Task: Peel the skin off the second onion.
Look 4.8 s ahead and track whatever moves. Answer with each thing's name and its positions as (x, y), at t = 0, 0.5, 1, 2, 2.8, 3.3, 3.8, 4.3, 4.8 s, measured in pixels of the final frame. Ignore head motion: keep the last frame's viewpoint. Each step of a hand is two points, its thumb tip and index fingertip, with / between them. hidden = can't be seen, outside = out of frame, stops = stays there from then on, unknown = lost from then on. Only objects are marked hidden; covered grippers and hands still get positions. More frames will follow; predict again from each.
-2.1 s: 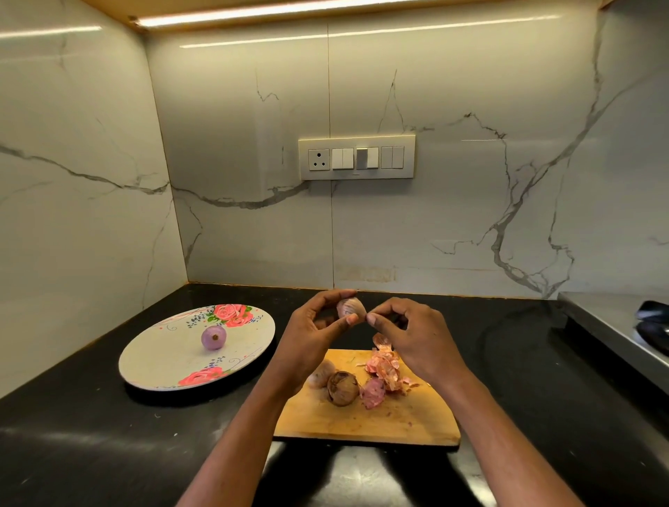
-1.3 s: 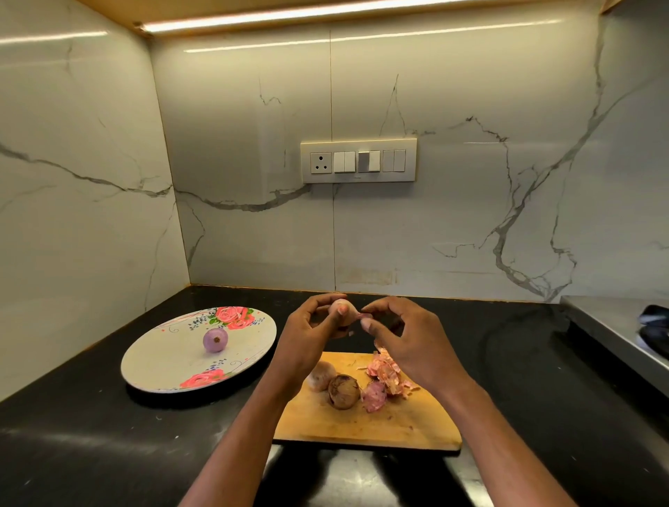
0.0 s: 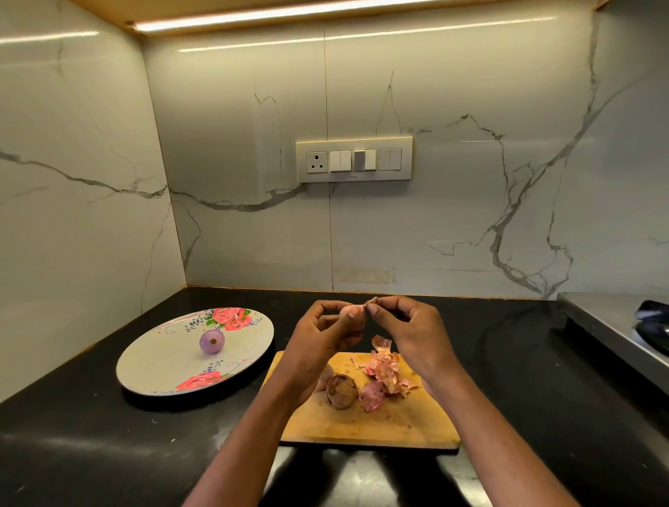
left hand: (357, 313)/(353, 306) (346, 305)/(362, 311) (353, 313)/(356, 304) (341, 302)/(355, 310) (350, 308)/(363, 313) (338, 305)/(352, 311) (348, 311)/(351, 313) (344, 312)/(358, 318) (339, 308)/(349, 317)
right hand: (372, 306)/(369, 298) (370, 302)/(362, 297) (375, 305)/(369, 300) (366, 313)/(360, 306) (368, 310)/(364, 303) (370, 318)/(365, 307) (367, 313)/(363, 308) (373, 311)/(372, 307) (360, 314)/(357, 304)

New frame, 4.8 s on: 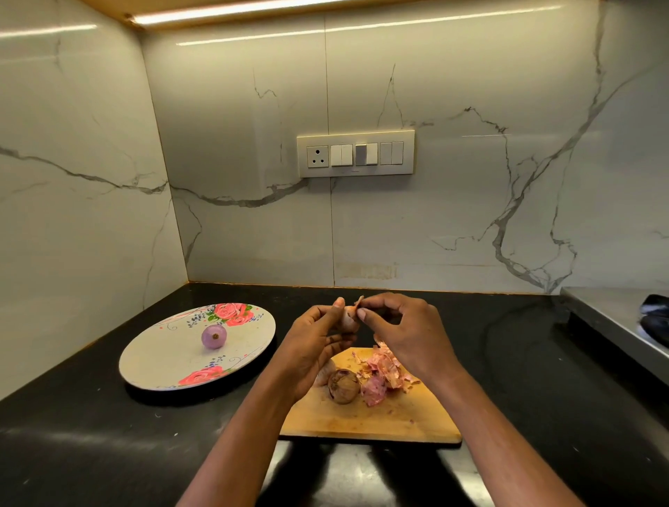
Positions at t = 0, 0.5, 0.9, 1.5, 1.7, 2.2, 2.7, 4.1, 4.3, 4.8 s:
small red onion with a dry stem: (350, 318) (355, 323) (356, 312) (353, 313) (351, 314) (344, 308) (351, 313) (350, 304) (351, 305) (355, 309)
left hand: (341, 303)/(350, 312) (352, 306)/(356, 316) (349, 304)/(356, 307) (339, 297)/(358, 311) (337, 297)/(359, 317) (333, 296)/(359, 310) (350, 303)/(358, 310) (347, 306)/(353, 293) (346, 307)/(353, 295) (348, 304)/(359, 299)
right hand: (362, 309)/(359, 299) (366, 310)/(366, 307) (370, 303)/(368, 300) (366, 306)/(363, 300) (365, 304)/(361, 299) (379, 308)/(373, 300) (367, 304)/(363, 298) (367, 303)/(364, 299) (367, 304)/(365, 299) (368, 303)/(372, 300)

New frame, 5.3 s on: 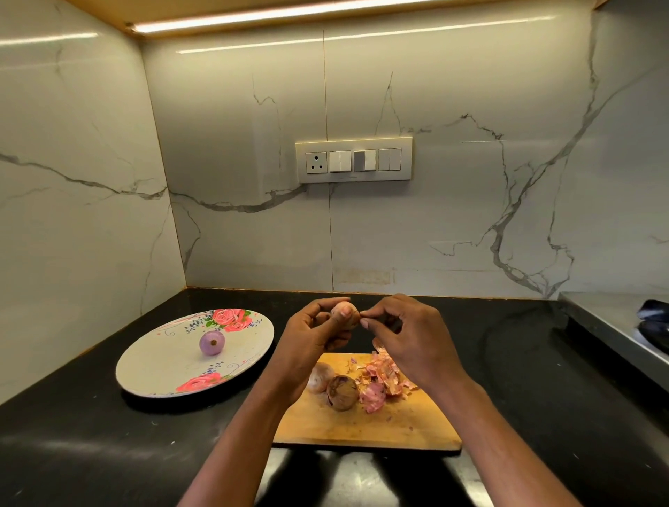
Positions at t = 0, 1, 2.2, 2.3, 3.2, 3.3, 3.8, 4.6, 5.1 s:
left hand: (347, 312)/(350, 300) (338, 315)/(352, 294) (351, 318)/(356, 298) (352, 319)/(357, 299) (337, 308)/(349, 296) (337, 308)/(349, 297) (343, 312)/(358, 310) (342, 309)/(351, 308) (348, 313)/(356, 304)
right hand: (361, 322)/(361, 315) (373, 313)/(366, 308) (363, 324)/(360, 320) (364, 324)/(362, 322) (361, 319)/(360, 304) (358, 318)/(358, 302) (357, 336)/(359, 307) (359, 321)/(357, 309) (366, 309)/(363, 301)

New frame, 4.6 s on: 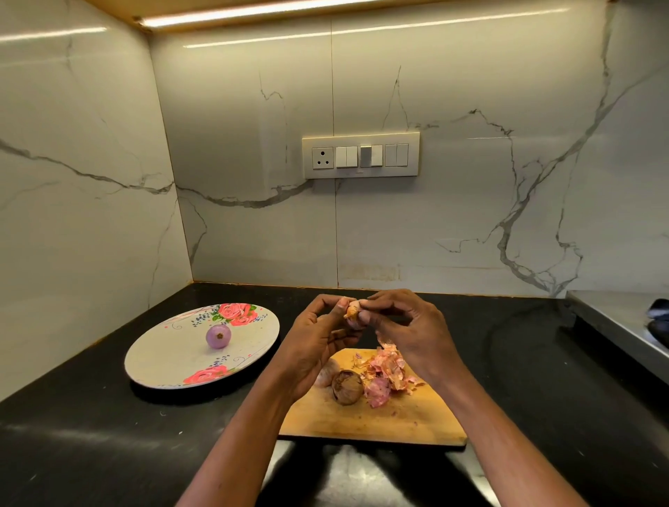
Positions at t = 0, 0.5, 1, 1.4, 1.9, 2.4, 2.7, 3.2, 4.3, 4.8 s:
left hand: (347, 304)/(357, 304) (354, 308)/(362, 299) (353, 309)/(358, 298) (358, 315)/(357, 301) (352, 312)/(354, 305) (349, 309)/(353, 305) (349, 307)/(353, 304) (353, 310)/(358, 304) (353, 316)/(364, 303) (363, 320)/(359, 293)
right hand: (365, 317)/(363, 304) (372, 305)/(369, 297) (367, 310)/(364, 304) (393, 307)/(389, 302) (364, 323)/(362, 302) (375, 303)/(371, 295) (367, 312)/(370, 294) (393, 308)/(391, 300) (377, 303)/(377, 301) (383, 298)/(383, 296)

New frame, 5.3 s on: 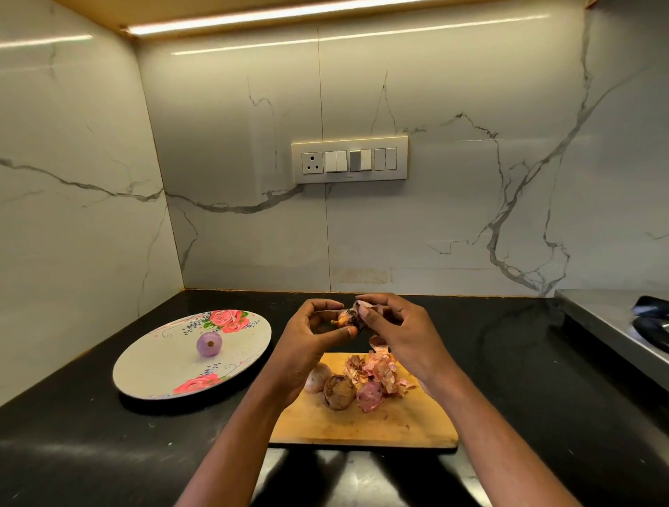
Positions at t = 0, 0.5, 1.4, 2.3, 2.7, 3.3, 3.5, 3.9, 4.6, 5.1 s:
left hand: (355, 332)/(343, 305) (351, 334)/(343, 306) (355, 325)/(351, 299) (355, 337)/(345, 308) (356, 338)/(349, 311) (344, 320)/(345, 299) (348, 322)/(346, 300) (346, 318)/(345, 298) (351, 324)/(348, 302) (354, 322)/(357, 304)
right hand: (364, 308)/(358, 295) (370, 331)/(363, 314) (374, 331)/(366, 321) (360, 322)/(357, 309) (355, 326)/(358, 317) (357, 310)/(356, 293) (359, 312)/(357, 299) (362, 308)/(358, 299) (361, 312)/(359, 301) (363, 312)/(367, 306)

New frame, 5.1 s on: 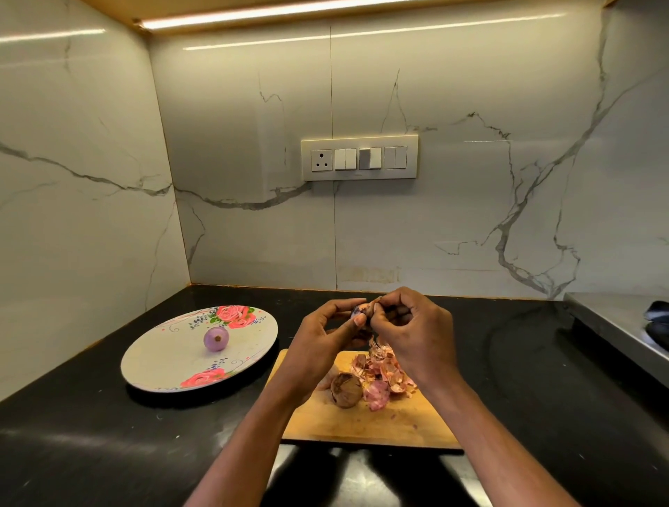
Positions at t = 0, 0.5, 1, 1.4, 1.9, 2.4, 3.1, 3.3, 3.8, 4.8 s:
left hand: (363, 320)/(365, 302) (347, 306)/(359, 298) (365, 319)/(365, 304) (358, 315)/(369, 306) (359, 316)/(365, 307) (351, 312)/(361, 306) (351, 310)/(358, 302) (354, 311)/(358, 301) (354, 311)/(363, 302) (348, 308)/(358, 301)
right hand: (372, 310)/(376, 304) (375, 297)/(370, 291) (376, 300)/(371, 298) (379, 297)/(369, 297) (376, 298)/(370, 296) (370, 305)/(368, 300) (369, 307)/(367, 299) (369, 307)/(369, 302) (381, 301)/(383, 296) (376, 303)/(374, 298)

